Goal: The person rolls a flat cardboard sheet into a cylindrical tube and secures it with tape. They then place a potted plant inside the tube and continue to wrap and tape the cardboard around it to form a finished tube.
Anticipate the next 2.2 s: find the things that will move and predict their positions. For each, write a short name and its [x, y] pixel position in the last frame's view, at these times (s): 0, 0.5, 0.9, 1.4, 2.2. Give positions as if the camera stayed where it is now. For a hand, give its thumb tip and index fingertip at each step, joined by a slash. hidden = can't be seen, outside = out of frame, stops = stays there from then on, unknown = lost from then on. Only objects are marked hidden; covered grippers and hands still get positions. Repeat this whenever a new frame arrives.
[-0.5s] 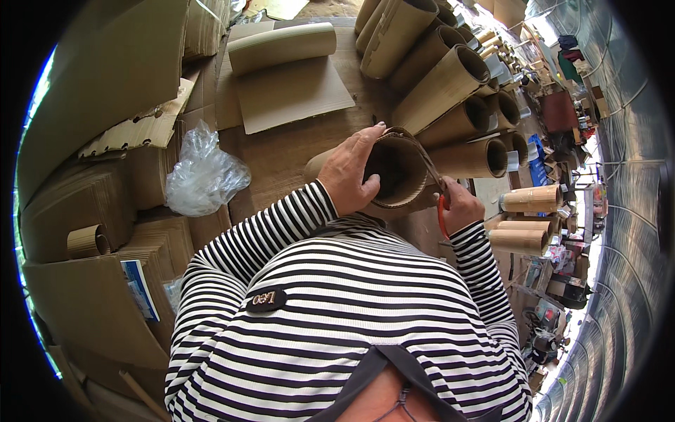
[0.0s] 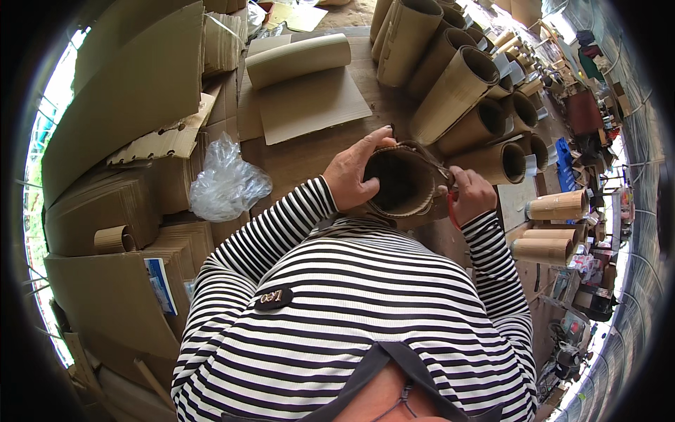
rolled cardboard tube: [395, 181] [391, 174] [390, 166] [390, 172] [373, 178]
red-handled scissors: [451, 205] [445, 196] [449, 190] [448, 190] [439, 199]
left hand: [370, 180]/[391, 130] [372, 147]/[382, 134] [374, 137]/[380, 126] [370, 151]/[372, 135] [359, 148]/[364, 135]
right hand: [450, 184]/[454, 171] [439, 177]/[448, 155] [447, 166]/[450, 154] [445, 169]/[449, 157] [434, 182]/[443, 174]

